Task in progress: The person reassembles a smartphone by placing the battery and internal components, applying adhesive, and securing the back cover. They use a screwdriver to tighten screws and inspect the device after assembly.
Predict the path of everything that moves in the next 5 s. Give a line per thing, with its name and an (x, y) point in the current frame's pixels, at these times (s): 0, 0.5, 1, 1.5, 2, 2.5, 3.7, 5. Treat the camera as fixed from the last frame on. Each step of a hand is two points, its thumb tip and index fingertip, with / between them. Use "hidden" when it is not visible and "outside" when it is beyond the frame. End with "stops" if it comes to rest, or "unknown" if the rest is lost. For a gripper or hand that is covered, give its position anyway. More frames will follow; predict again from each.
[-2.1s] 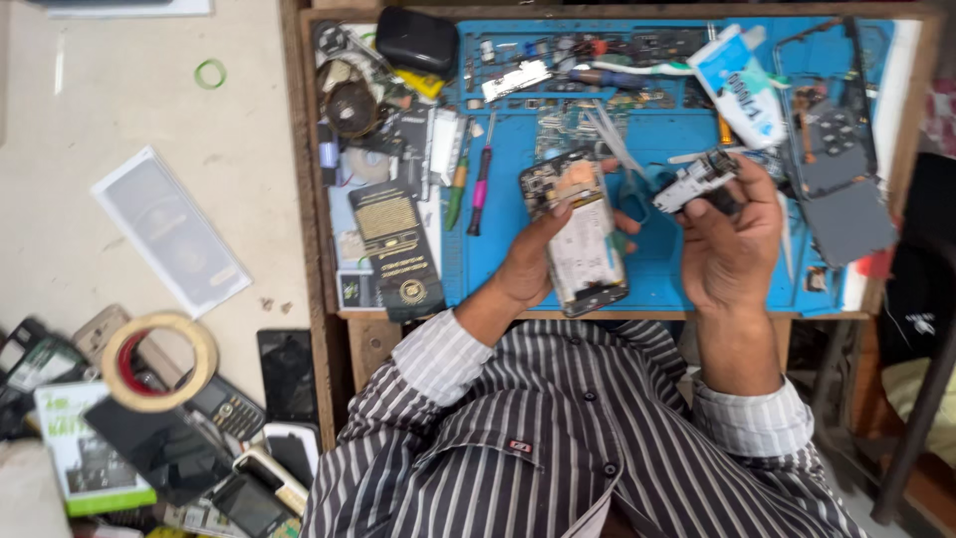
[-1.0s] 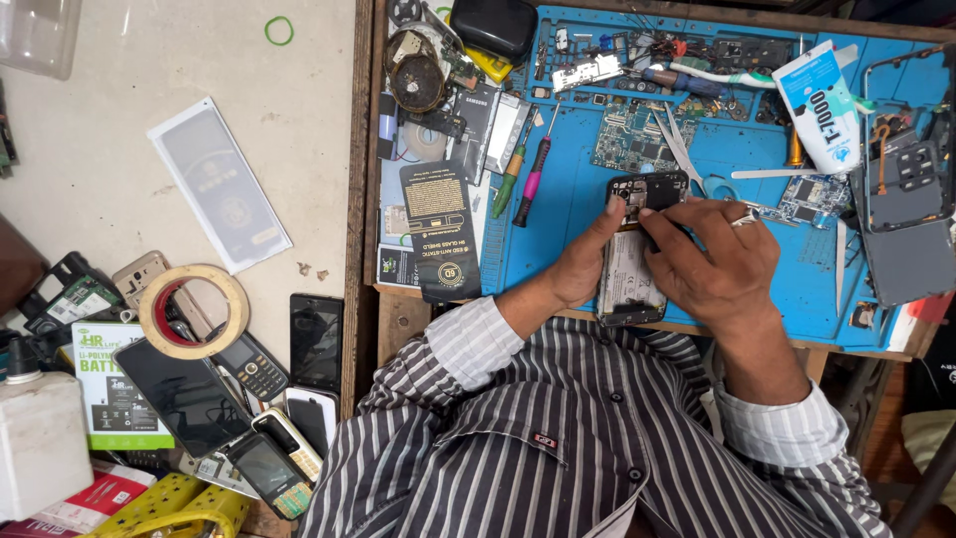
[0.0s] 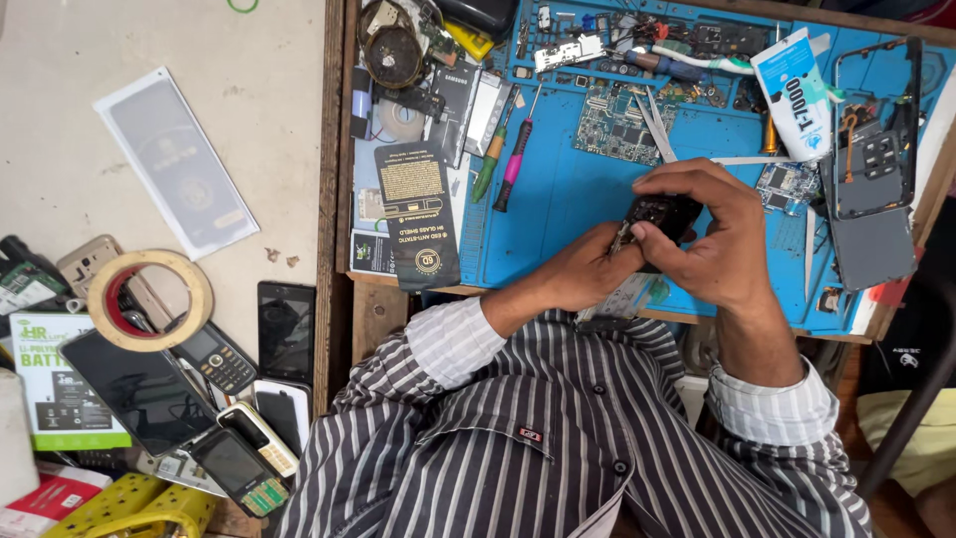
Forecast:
opened smartphone with exposed battery: (639, 254) (639, 257) (631, 262) (630, 246) (624, 232) (622, 222) (630, 227) (628, 212)
black motherboard cover plate: (657, 220) (655, 223) (646, 224) (643, 203) (636, 187) (633, 177) (644, 181) (644, 158)
left hand: (644, 245)/(636, 264) (659, 232)/(677, 251) (648, 226)/(683, 231) (642, 205)/(676, 207) (631, 188)/(678, 194) (630, 182)/(674, 181) (647, 203)/(669, 188) (634, 183)/(654, 172)
right hand: (639, 229)/(642, 188) (658, 218)/(657, 181) (679, 203)/(683, 169) (687, 194)/(680, 167) (662, 226)/(670, 161) (641, 237)/(670, 154) (690, 172)/(706, 135) (654, 196)/(633, 180)

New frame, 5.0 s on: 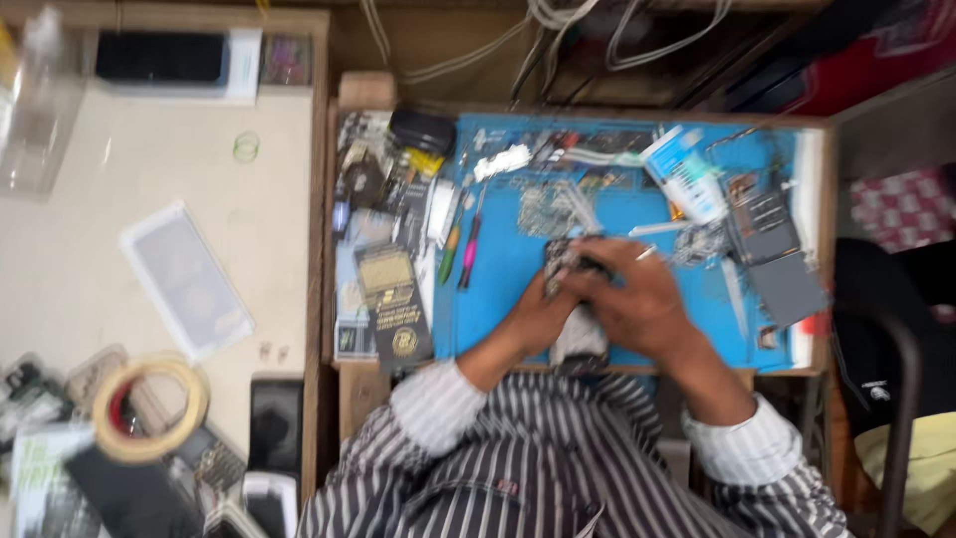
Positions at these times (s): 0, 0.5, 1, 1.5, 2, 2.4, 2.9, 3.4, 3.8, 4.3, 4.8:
opened smartphone with exposed battery: (577, 303) (571, 287) (572, 286) (572, 281) (567, 286) (562, 281) (559, 302) (561, 290) (562, 286) (573, 294) (583, 288)
black motherboard cover plate: (578, 260) (563, 234) (562, 231) (564, 226) (556, 232) (554, 235) (550, 258) (551, 246) (553, 247) (566, 254) (577, 251)
white and blue T-7000 glue tube: (686, 175) (686, 175) (686, 175) (686, 175) (686, 175) (686, 175) (686, 175) (695, 173) (745, 170) (679, 202) (632, 298)
left hand: (581, 281)/(596, 271) (570, 253)/(580, 237) (570, 247)/(577, 235) (567, 247)/(576, 238) (564, 246)/(574, 237) (562, 245)/(587, 236) (565, 262)/(589, 250) (563, 248)/(589, 246) (567, 243)/(595, 244) (580, 260)/(603, 258) (589, 267)/(596, 267)
right hand: (587, 286)/(565, 276) (583, 282)/(560, 258) (587, 269)/(565, 257) (583, 268)/(564, 254) (578, 270)/(558, 259) (628, 266)/(622, 243) (891, 290)/(807, 256) (683, 222)/(721, 182) (733, 199)/(723, 161) (686, 228)/(665, 220) (605, 292)/(600, 261)

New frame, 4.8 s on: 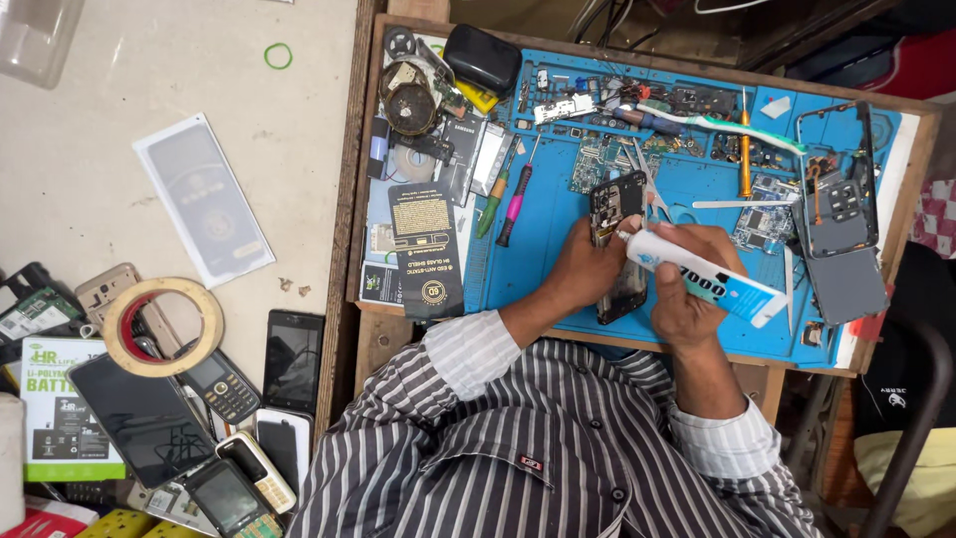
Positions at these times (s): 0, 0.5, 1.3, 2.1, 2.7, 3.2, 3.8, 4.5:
white and blue T-7000 glue tube: (705, 276) (697, 269) (675, 270) (656, 277) (652, 280) (728, 233) (676, 254) (796, 235)
left hand: (633, 225)/(639, 226) (636, 230)/(651, 217) (644, 243)/(646, 212) (648, 242)/(651, 215) (647, 240)/(654, 219) (646, 244)/(651, 225) (642, 247)/(652, 204) (642, 254)/(663, 213)
right hand: (663, 261)/(663, 224) (660, 254)/(661, 224) (642, 257)/(650, 226) (644, 257)/(654, 228) (649, 257)/(656, 233) (739, 235)/(694, 268) (669, 260)/(656, 275) (798, 245)/(762, 247)

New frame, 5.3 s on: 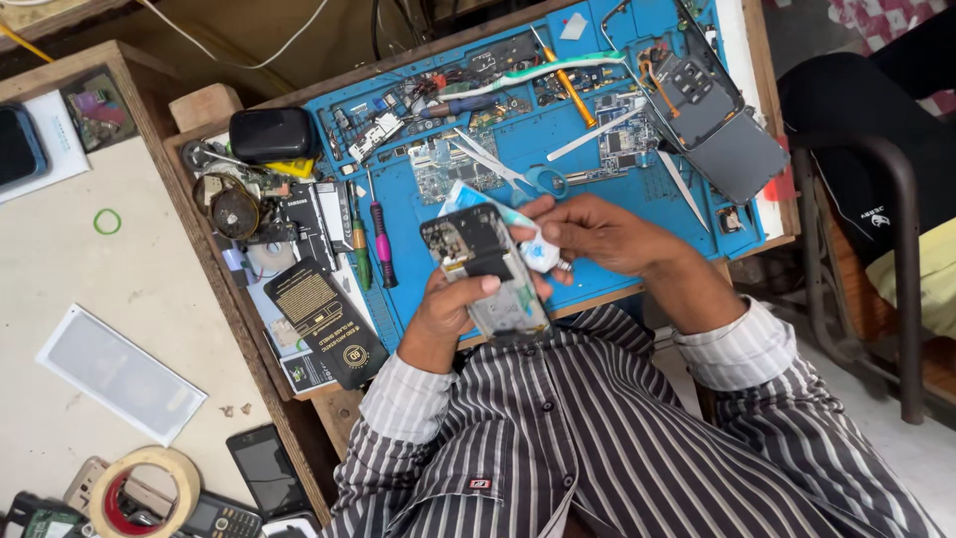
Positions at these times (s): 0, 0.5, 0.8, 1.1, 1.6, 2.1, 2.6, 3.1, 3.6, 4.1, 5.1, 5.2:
opened smartphone with exposed battery: (485, 275) (437, 265) (449, 257) (451, 254) (458, 252) (455, 253) (456, 255) (455, 257) (453, 254) (452, 257) (452, 243) (447, 236)
black motherboard cover plate: (474, 241) (404, 229) (415, 221) (418, 217) (421, 214) (416, 215) (417, 217) (416, 218) (415, 215) (414, 219) (417, 214) (407, 203)
white and blue T-7000 glue tube: (500, 224) (457, 220) (463, 222) (466, 218) (471, 215) (467, 216) (469, 218) (468, 221) (468, 216) (465, 222) (472, 202) (470, 190)
small black glue cap: hidden hidden (683, 180) (688, 194) (559, 200) (531, 216) (529, 220) (531, 219) (529, 216) (531, 219) (526, 190) (518, 185)
left hand: (492, 280)/(526, 231) (426, 260)/(441, 209) (441, 250)/(457, 200) (442, 244)/(460, 193) (445, 242)/(464, 187) (440, 242)/(458, 188) (441, 244)/(459, 189) (444, 247)/(461, 194) (443, 245)/(460, 191) (445, 245)/(460, 196) (458, 240)/(466, 195) (448, 224)/(453, 177)
right hand: (547, 228)/(519, 240) (691, 161)/(687, 143) (668, 175)/(663, 166) (663, 178)/(662, 176) (549, 211)/(556, 194) (536, 222)/(547, 209) (533, 224)/(544, 216) (537, 227)/(547, 217) (536, 228)/(548, 217) (536, 227)/(543, 217) (516, 198)/(517, 183) (514, 198)/(512, 176)

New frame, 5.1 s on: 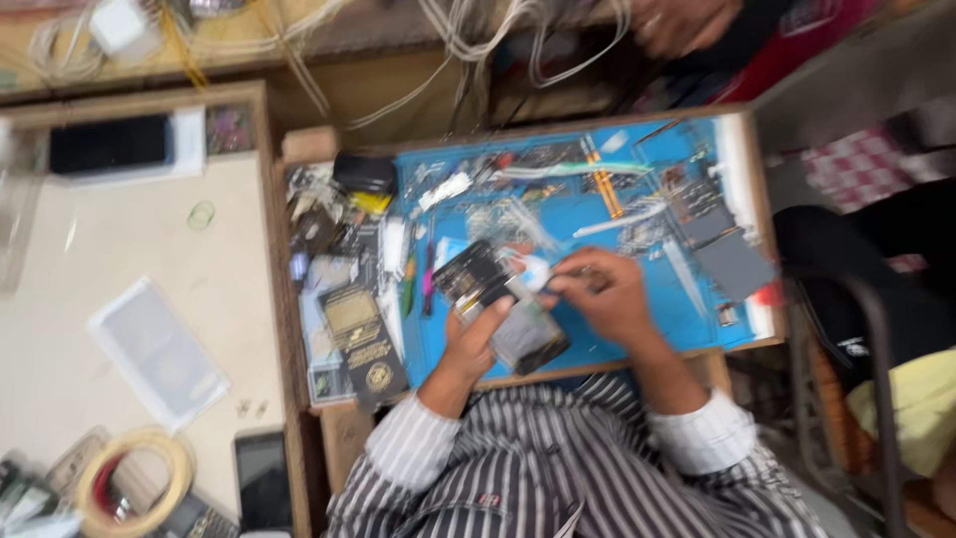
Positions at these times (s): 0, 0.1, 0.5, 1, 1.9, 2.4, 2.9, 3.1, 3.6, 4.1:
black motherboard cover plate: (476, 278) (470, 267) (489, 262) (487, 282) (466, 285) (454, 290) (460, 289) (466, 296) (479, 298) (477, 295)
white and blue T-7000 glue tube: (527, 271) (529, 262) (551, 265) (550, 286) (575, 190) (538, 188) stops
small black glue cap: (565, 278) (559, 271) (576, 269) (562, 288) (640, 217) (606, 225) hidden hidden hidden hidden
green circuit board: (500, 221) (500, 221) (500, 221) (500, 221) (500, 221) (500, 221) (500, 221) (500, 221) (500, 221) (485, 235)
left hand: (507, 303)/(518, 270) (500, 290)/(510, 254) (505, 285)/(517, 247) (512, 300)/(527, 266) (495, 310)/(498, 269) (490, 308)/(481, 261) (493, 308)/(491, 265) (498, 317)/(499, 273) (508, 321)/(512, 280) (507, 319)/(510, 277)
right hand: (556, 283)/(558, 271) (555, 281)/(556, 263) (565, 276)/(565, 262) (566, 282)/(570, 288) (649, 215)/(641, 247) (567, 298)/(588, 253) (558, 272)/(562, 241) (525, 277)/(519, 222) (513, 275)/(503, 217) (520, 226)/(514, 220)

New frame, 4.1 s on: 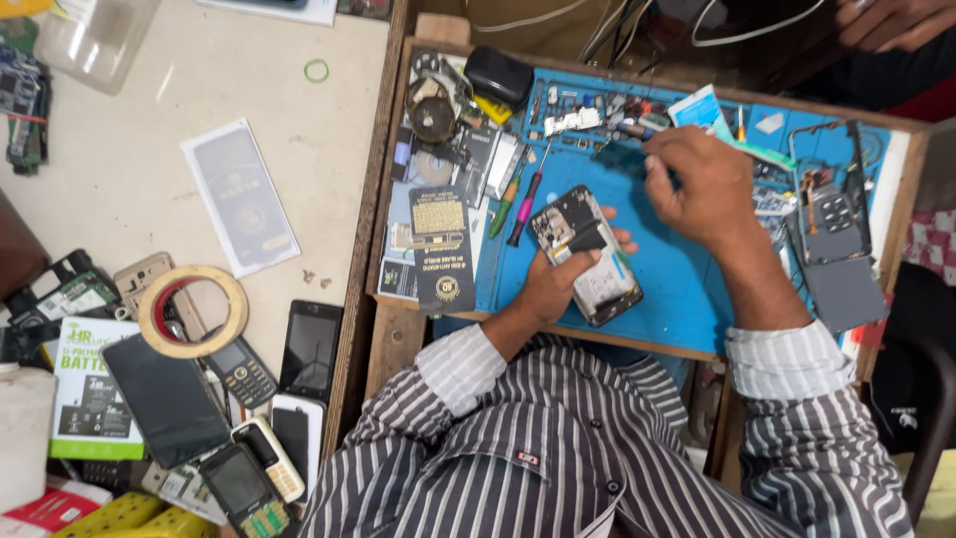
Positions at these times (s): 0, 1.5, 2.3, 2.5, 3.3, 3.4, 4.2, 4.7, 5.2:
opened smartphone with exposed battery: (587, 256) (608, 273) (627, 275) (625, 319) (586, 291) (602, 270) (617, 289) stops
black motherboard cover plate: (571, 223) (581, 256) (590, 263) (595, 305) (556, 281) (570, 261) (588, 275) stops
black hollow phone frame: (829, 191) (829, 191) (829, 191) (829, 191) (829, 191) (829, 191) (829, 191) (829, 191) (796, 296)
left hand: (596, 256)/(611, 214) (591, 290)/(596, 220) (579, 300)/(593, 223) (576, 341)/(587, 266) (542, 321)/(551, 244) (554, 304)/(565, 229) (570, 323)/(586, 244) (578, 304)/(590, 240) (575, 296)/(592, 256)
right hand: (653, 162)/(649, 153) (635, 320)/(656, 253) (666, 315)/(674, 262) (663, 354)/(679, 315) (628, 334)/(628, 279) (641, 316)/(647, 258) (653, 347)/(664, 283) (798, 273)/(856, 235) (767, 332)/(829, 287)

